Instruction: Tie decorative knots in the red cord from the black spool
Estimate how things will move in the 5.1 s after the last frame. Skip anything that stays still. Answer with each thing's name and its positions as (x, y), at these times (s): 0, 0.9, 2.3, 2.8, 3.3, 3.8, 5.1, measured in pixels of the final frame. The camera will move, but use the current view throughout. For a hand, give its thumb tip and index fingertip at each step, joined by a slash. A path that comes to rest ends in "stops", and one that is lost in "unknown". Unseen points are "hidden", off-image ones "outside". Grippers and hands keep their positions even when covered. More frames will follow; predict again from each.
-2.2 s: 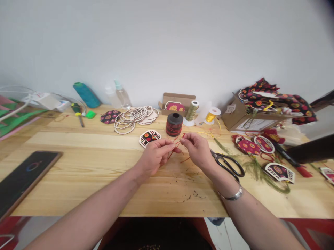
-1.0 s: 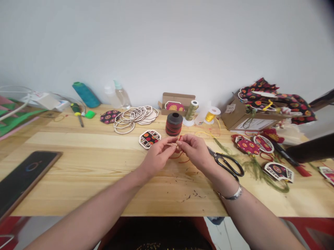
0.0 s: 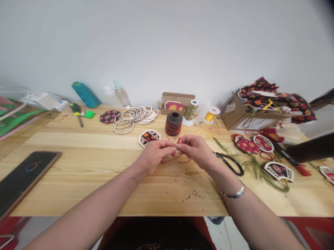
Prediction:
red cord: (177, 145) (168, 146) (175, 141) (174, 141) (177, 143) stops
left hand: (178, 148)/(180, 149) (172, 139)/(170, 140) (178, 140)/(175, 142) (176, 144)/(176, 145) (177, 146)/(178, 147) (178, 146)/(178, 148) (176, 143)/(176, 144)
right hand: (174, 144)/(179, 147) (161, 184)/(167, 184) (187, 127)/(174, 137) (175, 143)/(173, 142) (175, 142)/(179, 147) (175, 142)/(179, 147) (181, 138)/(181, 143)

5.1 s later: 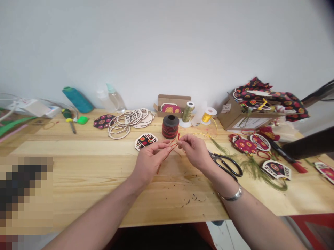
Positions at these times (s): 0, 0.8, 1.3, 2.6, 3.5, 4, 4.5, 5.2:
red cord: (175, 144) (175, 146) (174, 147) (167, 148) (170, 148) (173, 148) stops
left hand: (173, 147)/(173, 148) (172, 150)/(174, 141) (174, 149)/(177, 149) (169, 144)/(168, 147) (171, 146)/(171, 148) (175, 148)/(174, 151) stops
right hand: (178, 141)/(179, 146) (173, 144)/(176, 150) (171, 146)/(174, 151) (170, 155)/(171, 157) (170, 146)/(172, 144) (173, 143)/(176, 148) (172, 146)/(172, 150) (177, 143)/(178, 147)

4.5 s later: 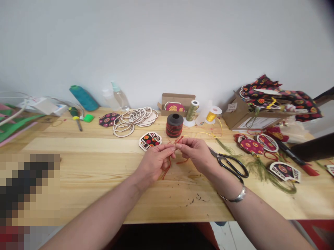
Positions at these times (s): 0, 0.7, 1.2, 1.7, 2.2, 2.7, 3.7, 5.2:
left hand: (178, 147)/(179, 148) (177, 146)/(178, 148) (181, 155)/(184, 156) (177, 148)/(178, 140) (179, 150)/(182, 148) (179, 152)/(182, 150) (171, 141)/(172, 144) (179, 147)/(178, 154)
right hand: (176, 145)/(176, 148) (181, 141)/(182, 146) (179, 141)/(181, 147) (178, 145)/(180, 150) (178, 146)/(179, 151) (177, 148)/(180, 152) (175, 156)/(174, 158) (178, 142)/(181, 147)

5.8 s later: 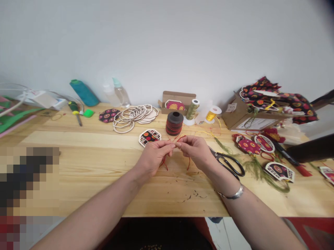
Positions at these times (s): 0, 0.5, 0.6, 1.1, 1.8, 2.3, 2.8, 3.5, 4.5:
left hand: (177, 145)/(177, 148) (176, 142)/(176, 148) (175, 142)/(176, 144) (180, 151)/(182, 151) (179, 149)/(177, 139) (179, 147)/(183, 144) (178, 148)/(180, 150) (179, 149)/(179, 152) (180, 150)/(180, 153)
right hand: (176, 143)/(178, 146) (180, 140)/(182, 146) (182, 138)/(183, 144) (183, 136)/(184, 143) (179, 139)/(182, 145) (177, 141)/(179, 148) (178, 145)/(182, 151) stops

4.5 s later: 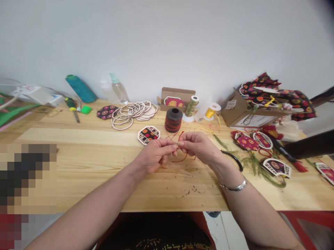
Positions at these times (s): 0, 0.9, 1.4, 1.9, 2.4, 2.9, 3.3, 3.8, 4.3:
red cord: (178, 145) (173, 141) (171, 142) (174, 143) (175, 141) (177, 142) (175, 141) (177, 141) (180, 141)
left hand: (179, 146)/(179, 149) (173, 138)/(174, 141) (171, 136)/(169, 143) (174, 139)/(175, 141) (176, 141)/(176, 145) (177, 143)/(178, 145) (176, 141)/(176, 145) (176, 139)/(178, 142) (182, 152)/(183, 153)
right hand: (177, 143)/(182, 147) (177, 141)/(178, 146) (171, 159)/(171, 162) (176, 137)/(173, 140) (175, 138)/(179, 142) (176, 138)/(179, 142) (173, 140)/(176, 142) (177, 137)/(178, 141) (181, 134)/(182, 139)

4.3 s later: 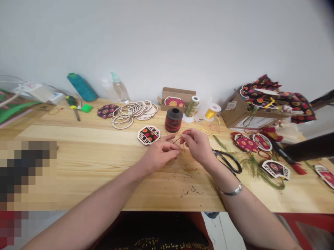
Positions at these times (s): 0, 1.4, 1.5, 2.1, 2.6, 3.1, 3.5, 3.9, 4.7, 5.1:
red cord: (180, 141) (176, 145) (176, 145) (176, 145) (171, 142) (172, 142) (173, 142) (177, 144) stops
left hand: (181, 151)/(182, 153) (178, 144)/(180, 143) (178, 144)/(180, 144) (176, 143)/(179, 143) (172, 138)/(173, 138) (171, 139)/(169, 142) (173, 139)/(173, 140) (178, 144)/(178, 145) (178, 145)/(178, 146) (176, 142)/(177, 143)
right hand: (181, 134)/(181, 139) (174, 139)/(178, 144) (174, 139)/(178, 144) (176, 139)/(175, 143) (174, 144)/(173, 147) (170, 159)/(170, 165) (175, 138)/(177, 138) (180, 133)/(182, 139) (182, 129)/(179, 138) (174, 138)/(174, 144)

